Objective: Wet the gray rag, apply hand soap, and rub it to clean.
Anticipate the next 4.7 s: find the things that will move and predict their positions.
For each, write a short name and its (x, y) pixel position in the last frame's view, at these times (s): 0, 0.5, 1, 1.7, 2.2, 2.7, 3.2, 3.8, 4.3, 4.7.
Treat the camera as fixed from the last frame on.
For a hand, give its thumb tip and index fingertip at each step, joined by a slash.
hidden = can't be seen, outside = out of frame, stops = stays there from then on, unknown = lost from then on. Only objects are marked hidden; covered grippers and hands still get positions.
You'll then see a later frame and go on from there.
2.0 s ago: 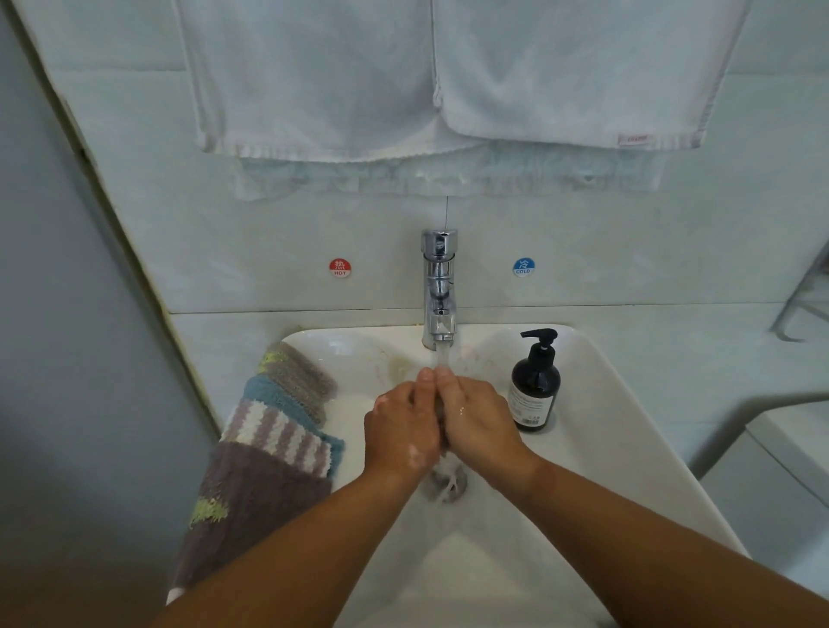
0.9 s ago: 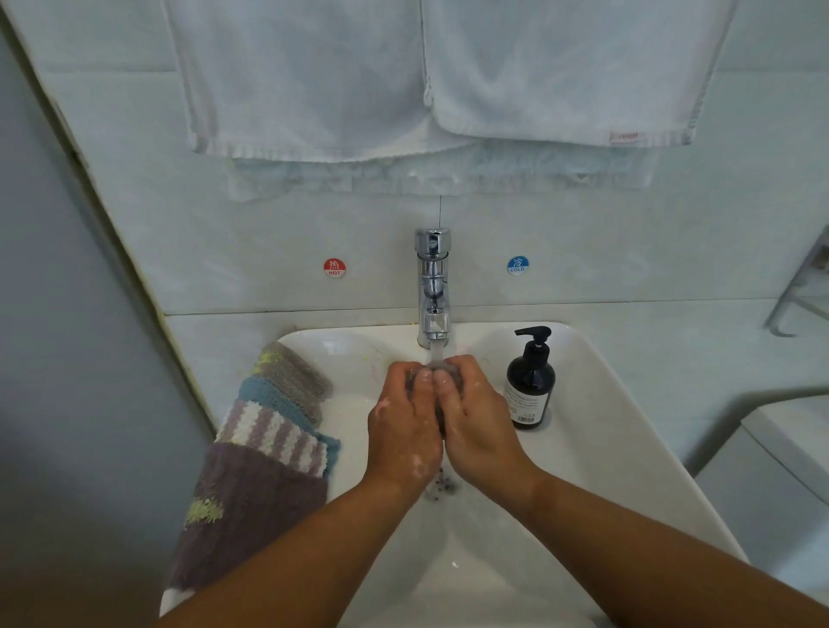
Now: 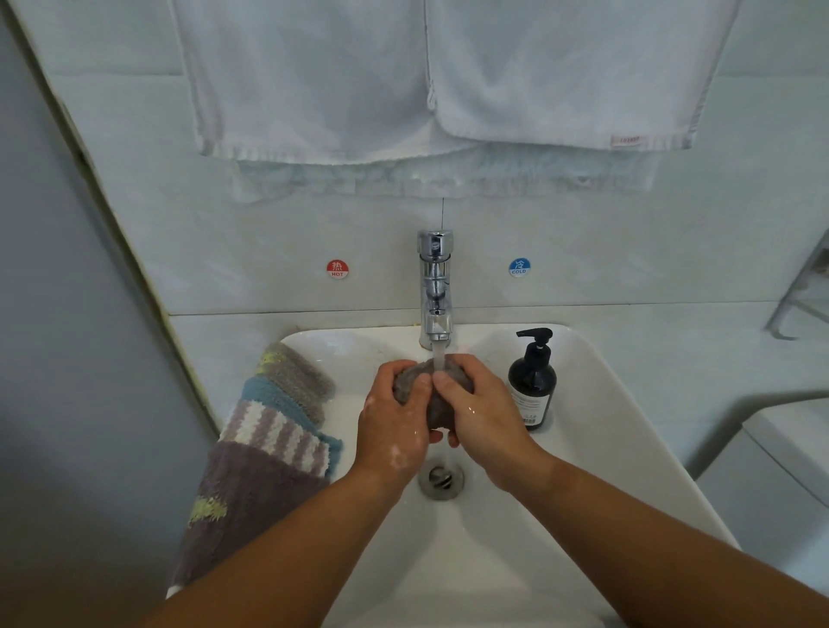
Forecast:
gray rag: (434, 391) (440, 402) (434, 277) (433, 304) (433, 374) (432, 432) hidden hidden hidden hidden
left hand: (422, 368)/(419, 359) (428, 386)/(429, 366) (424, 259)/(423, 247) (421, 288)/(424, 274) (419, 376)/(432, 395) (414, 386)/(434, 416) (413, 389)/(432, 412) (416, 397)/(427, 416) (413, 389)/(434, 418) (416, 400)/(426, 419)
right hand: (436, 370)/(429, 360) (441, 389)/(435, 370) (442, 269)/(435, 238) (443, 289)/(431, 241) (439, 370)/(426, 389) (434, 391)/(420, 415) (434, 390)/(424, 421) (436, 392)/(422, 434) (431, 392)/(423, 419) (436, 404)/(429, 435)

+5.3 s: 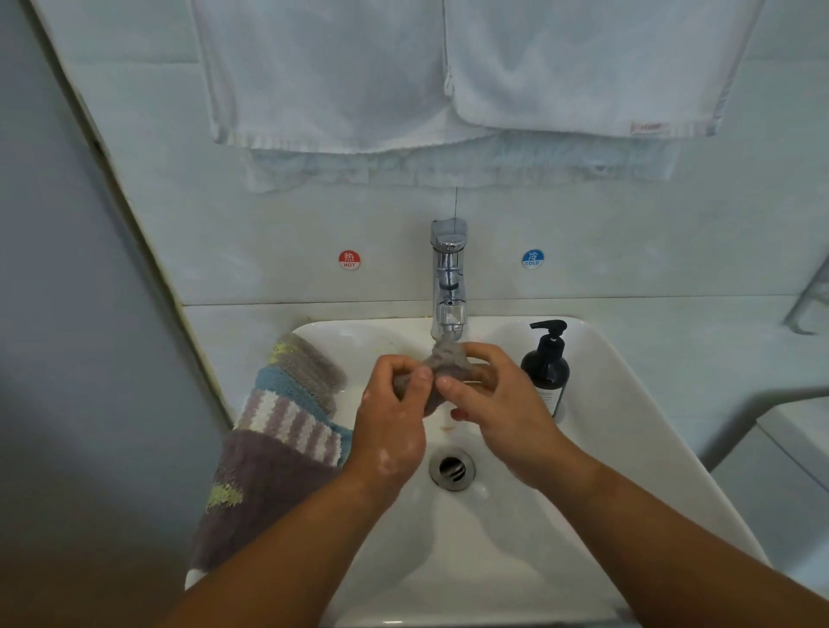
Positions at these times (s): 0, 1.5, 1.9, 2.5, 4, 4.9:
gray rag: (440, 374) (428, 396) (432, 392) (438, 381) (438, 394) (448, 416)
left hand: (422, 365)/(426, 366) (356, 360)/(373, 361) (345, 350)/(349, 361) (342, 346)/(354, 366) (420, 389)/(449, 370) (406, 375)/(400, 364)
right hand: (439, 380)/(451, 348) (486, 371)/(480, 371) (479, 356)/(500, 362) (532, 324)/(526, 345) (425, 385)/(435, 364) (491, 360)/(481, 361)

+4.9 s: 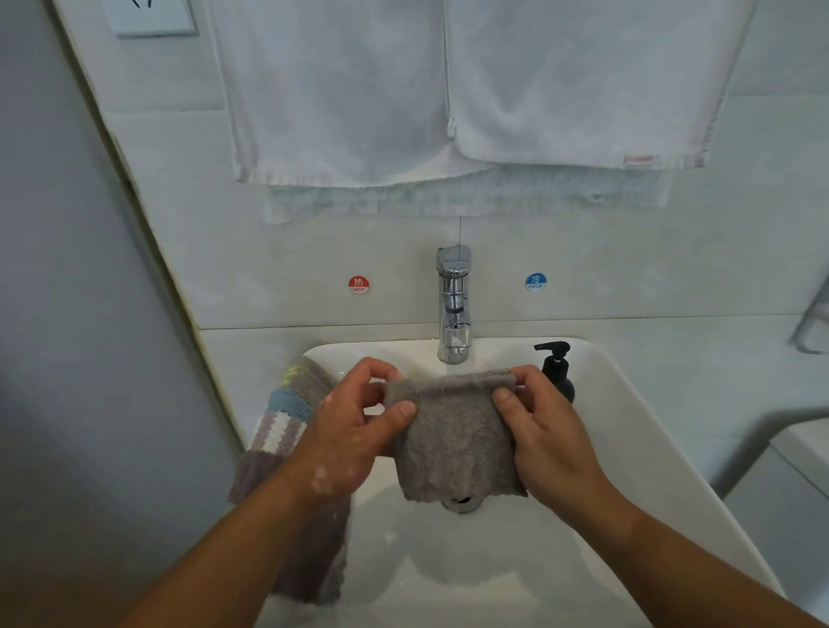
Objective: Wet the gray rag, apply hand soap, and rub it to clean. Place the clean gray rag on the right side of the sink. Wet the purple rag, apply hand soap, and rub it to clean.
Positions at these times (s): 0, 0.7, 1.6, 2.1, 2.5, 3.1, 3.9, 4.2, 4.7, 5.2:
gray rag: (455, 436) (593, 454) (615, 382) (618, 383) (608, 379) stops
purple rag with yellow stain: (308, 541) (308, 541) (308, 541) (308, 541) (308, 541) (308, 541) (274, 522) (315, 509) (464, 544) (462, 535)
left hand: (414, 397)/(408, 386) (559, 466)/(551, 398) (592, 388)/(595, 358) (597, 383)/(594, 352) (600, 459)/(595, 433) (277, 439)/(294, 430) (219, 468)/(217, 476) (255, 452)/(257, 461) (414, 502)/(419, 495) (414, 517)/(415, 479)
right hand: (496, 382)/(486, 383) (629, 461)/(601, 402) (643, 397)/(625, 361) (638, 400)/(619, 366) (655, 435)/(623, 396) (364, 487)/(345, 456) (305, 486)/(315, 478) (364, 475)/(370, 469) (521, 509)/(506, 485) (515, 490)/(497, 485)

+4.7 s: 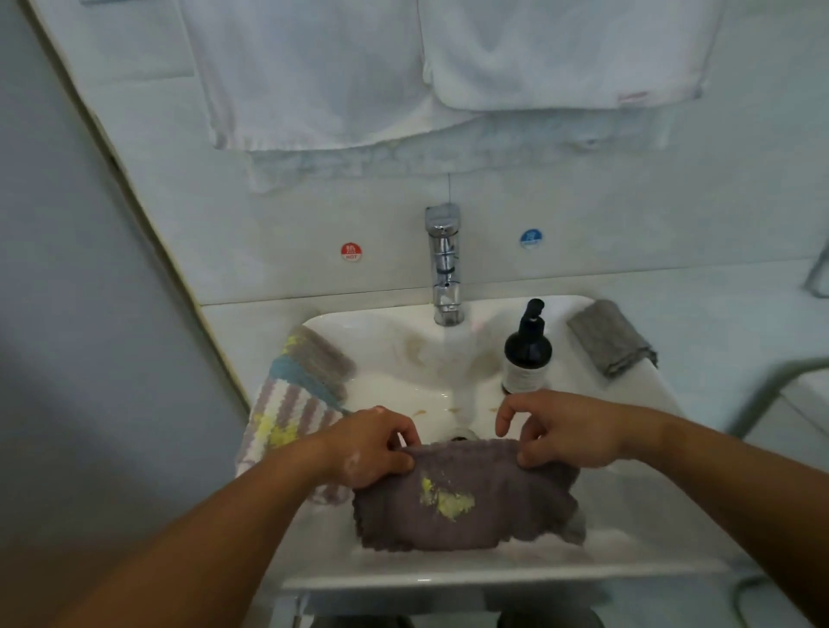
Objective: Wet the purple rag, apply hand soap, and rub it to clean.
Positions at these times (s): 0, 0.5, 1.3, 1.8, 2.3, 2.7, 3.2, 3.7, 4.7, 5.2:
left hand: (413, 458)/(418, 452) (416, 472)/(416, 438) (413, 481)/(419, 431) stops
right hand: (517, 460)/(502, 438) (514, 445)/(497, 441) (432, 222)/(433, 210) (428, 203)/(429, 193) (428, 202)/(429, 193) (428, 200)/(430, 192) (427, 200)/(429, 192) (427, 199)/(429, 196) (427, 198)/(430, 195) (439, 235)/(439, 206)

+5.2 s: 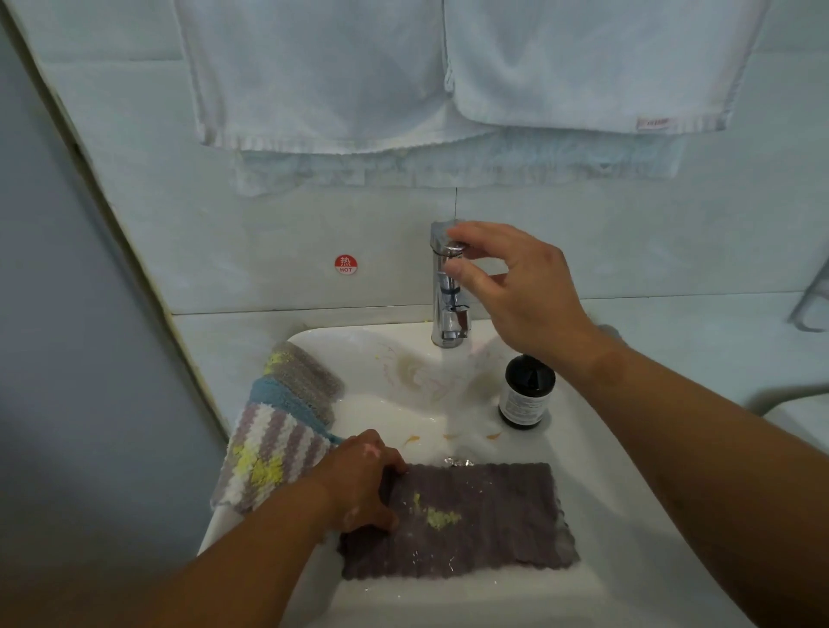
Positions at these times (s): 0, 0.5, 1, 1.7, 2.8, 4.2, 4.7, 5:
black hand soap pump bottle: (527, 382) (529, 381) (528, 391) (535, 506) (527, 520) (524, 377) stops
right hand: (452, 256)/(452, 225) (512, 395)/(538, 346) (502, 407)/(518, 381) (503, 520)/(449, 404) (481, 533)/(442, 463) (517, 404)/(522, 365) (502, 508)/(497, 469) (492, 528)/(479, 465)

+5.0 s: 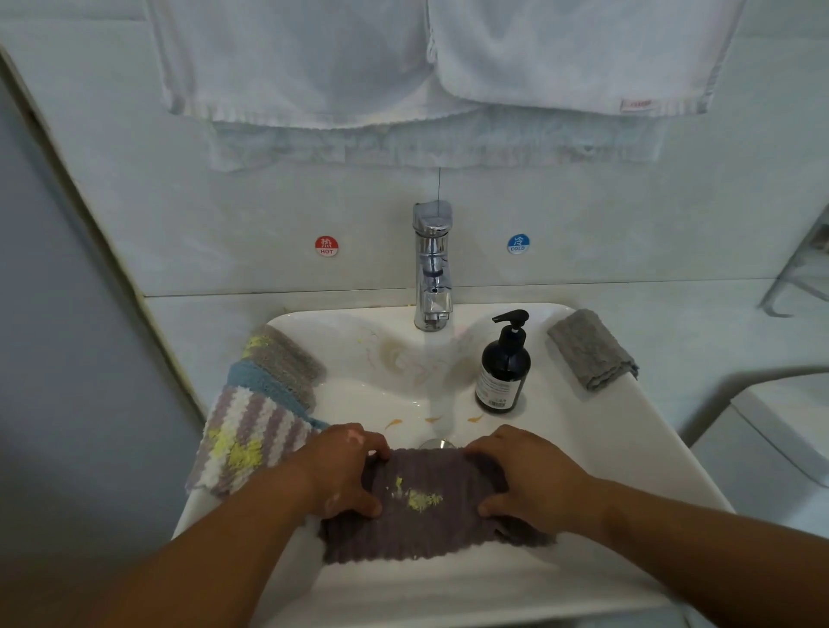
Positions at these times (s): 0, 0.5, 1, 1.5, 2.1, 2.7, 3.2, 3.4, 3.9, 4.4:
purple rag with yellow stain: (433, 502) (432, 513) (438, 434) (417, 363) (422, 375) (435, 370) (423, 376) (442, 377) (444, 380) (434, 381)
left hand: (384, 507)/(393, 448) (383, 499)/(395, 481) (402, 412)/(407, 409) (391, 337)/(405, 349) (398, 348)/(407, 355) (422, 350)/(432, 357) (407, 349)/(419, 354) (431, 367)/(443, 375) (438, 367)/(444, 372) (423, 360)/(427, 361)
right hand: (472, 507)/(461, 447) (477, 486)/(479, 487) (466, 409)/(464, 409) (416, 336)/(412, 340) (421, 366)/(416, 371) (439, 352)/(433, 358) (431, 372)/(426, 377) (450, 350)/(445, 351) (451, 361)/(447, 363) (440, 373)/(434, 383)

